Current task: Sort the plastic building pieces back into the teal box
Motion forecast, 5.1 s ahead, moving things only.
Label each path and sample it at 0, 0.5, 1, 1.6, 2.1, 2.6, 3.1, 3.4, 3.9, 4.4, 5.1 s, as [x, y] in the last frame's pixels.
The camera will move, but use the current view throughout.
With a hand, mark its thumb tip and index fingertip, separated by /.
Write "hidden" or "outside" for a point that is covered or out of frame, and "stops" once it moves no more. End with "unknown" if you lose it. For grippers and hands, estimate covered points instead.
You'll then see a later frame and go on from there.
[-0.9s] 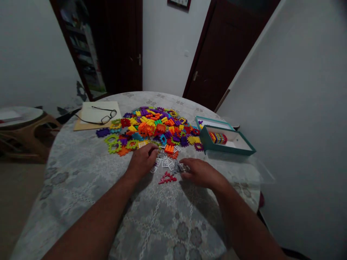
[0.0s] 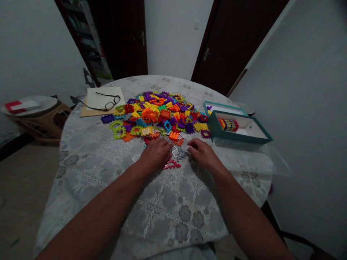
stack of white square pieces: hidden hidden [175, 150] [157, 148] [141, 159] [141, 156] [173, 151] [173, 148] [163, 143] [165, 144] [167, 145]
left hand: [169, 154]/[172, 148] [166, 146]/[170, 143] [174, 148]/[176, 147] [157, 152]/[162, 144] [137, 166]/[138, 161] [141, 164]/[140, 162] [170, 151]/[174, 154] [177, 151]/[181, 150] [164, 142]/[166, 137] [164, 145]/[166, 139] [165, 145]/[168, 140]
right hand: [189, 149]/[187, 147] [186, 150]/[183, 147] [179, 150]/[178, 148] [180, 147]/[180, 149] [178, 151]/[179, 153] [180, 149]/[180, 151] [174, 154]/[175, 153] [175, 150]/[174, 148] [184, 145]/[180, 136] [184, 144]/[182, 136] [185, 143]/[184, 142]

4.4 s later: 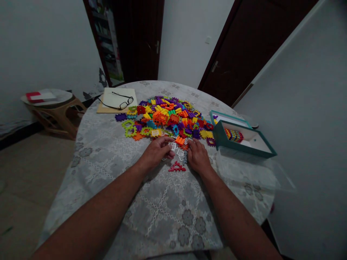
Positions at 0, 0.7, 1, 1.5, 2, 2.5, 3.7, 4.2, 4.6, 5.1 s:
left hand: [173, 147]/[175, 141] [174, 148]/[176, 143] [174, 147]/[176, 142] [174, 146]/[175, 142] [176, 149]/[178, 143] [167, 142]/[169, 135] [174, 147]/[177, 143] [175, 151]/[179, 145] [172, 147]/[175, 140] [173, 148]/[175, 142]
right hand: [190, 149]/[188, 141] [191, 148]/[190, 147] [190, 147]/[190, 144] [188, 143]/[186, 148] [180, 146]/[181, 154] [193, 158]/[189, 152] [178, 149]/[175, 153] [183, 147]/[180, 148] [185, 163]/[181, 159] [180, 151]/[181, 152]

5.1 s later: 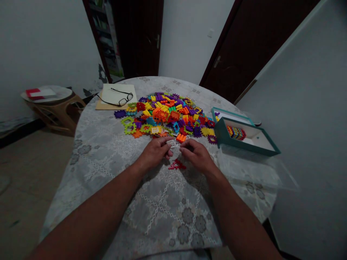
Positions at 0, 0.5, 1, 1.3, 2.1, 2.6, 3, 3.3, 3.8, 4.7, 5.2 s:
stack of white square pieces: [172, 144] [173, 146] [169, 141] [167, 138] [171, 145] [161, 135] [158, 132] [159, 133] [159, 134] [172, 147] [163, 136]
purple triangle piece: hidden hidden hidden hidden hidden [160, 151] [157, 153] [155, 162] stops
left hand: [173, 145]/[176, 139] [174, 149]/[179, 144] [169, 142]/[170, 135] [167, 139]/[168, 134] [171, 145]/[176, 139] [161, 136]/[163, 128] [159, 135]/[160, 126] [158, 135]/[160, 126] [159, 135]/[161, 127] [173, 147]/[177, 141] [166, 140]/[168, 130]
right hand: [180, 149]/[181, 150] [176, 147]/[176, 149] [188, 141]/[186, 136] [189, 141]/[189, 142] [176, 147]/[175, 148] [174, 147]/[170, 144] [167, 154]/[165, 153] [167, 159]/[166, 157] [171, 153]/[172, 151] [177, 147]/[177, 147] [174, 150]/[170, 149]

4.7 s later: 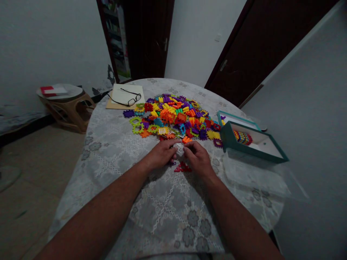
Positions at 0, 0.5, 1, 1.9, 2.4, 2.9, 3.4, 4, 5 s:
stack of white square pieces: [179, 149] [171, 137] [169, 137] [179, 147] [179, 151] [180, 149] [179, 150] [179, 149] [284, 172]
left hand: [180, 149]/[183, 142] [173, 141]/[175, 132] [171, 139]/[174, 132] [180, 150]/[185, 141] [177, 157]/[184, 149] [174, 156]/[185, 145] [175, 152]/[183, 147] [179, 150]/[179, 145] [180, 152]/[177, 149]
right hand: [184, 148]/[184, 149] [181, 152]/[176, 150] [176, 160]/[174, 157] [181, 148]/[180, 144] [180, 156]/[180, 152] [181, 157]/[177, 150] [180, 157]/[177, 152] [178, 155]/[176, 151] [283, 176]/[275, 169]

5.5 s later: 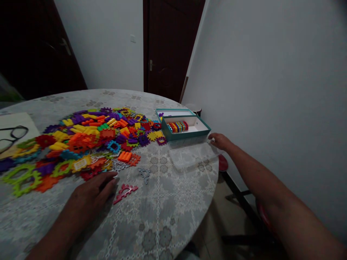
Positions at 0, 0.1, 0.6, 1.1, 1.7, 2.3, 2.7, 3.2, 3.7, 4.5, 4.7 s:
red triangle piece: [125, 192] [125, 192] [125, 192] [125, 192] [129, 188] [132, 179] [134, 178] [131, 184] [124, 192] [109, 183] [116, 187]
purple triangle piece: hidden hidden hidden hidden hidden hidden hidden [102, 204] [115, 188] [102, 184] [110, 187]
gray triangle piece: [145, 173] [145, 173] [145, 173] [145, 173] [138, 176] [131, 185] [130, 186] [131, 188] [123, 198] [108, 188] [116, 192]
left hand: [115, 179]/[118, 176] [116, 180]/[118, 176] [116, 180]/[118, 176] [115, 182]/[121, 177] [126, 194]/[129, 183] [129, 190]/[135, 171] [109, 194]/[115, 181] [99, 214]/[101, 204] [117, 191]/[122, 183] [99, 194]/[106, 186] [109, 196]/[113, 189]
right hand: [212, 142]/[208, 139] [212, 141]/[209, 137] [213, 139]/[214, 139] [152, 187]/[146, 181] [139, 179]/[137, 181] [136, 187]/[129, 181] [137, 183]/[137, 181] [136, 187]/[133, 187] [126, 199]/[121, 198] [126, 173]/[126, 167] [130, 169]/[130, 168]

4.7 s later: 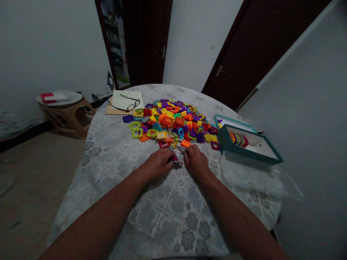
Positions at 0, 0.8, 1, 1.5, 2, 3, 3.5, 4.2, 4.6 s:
purple triangle piece: [174, 158] [174, 156] [175, 157] [177, 158] [177, 161] [175, 160] [175, 160] [174, 158] [181, 160]
gray triangle piece: [183, 150] [178, 163] [178, 163] [178, 164] [177, 165] [175, 168] [175, 167] hidden hidden
left hand: [171, 164]/[175, 161] [169, 165]/[174, 159] [170, 164]/[175, 157] [171, 162]/[175, 160] [169, 167]/[172, 165] [171, 168]/[174, 162] [172, 163]/[175, 160] [172, 166]/[176, 160] [181, 167]/[181, 160]
right hand: [185, 153]/[185, 152] [185, 166]/[185, 165] [183, 165]/[183, 165] [183, 165]/[184, 166] [181, 161]/[180, 161] [183, 169]/[175, 158] [181, 169]/[176, 163] [176, 168]/[174, 159] [185, 167]/[185, 163]

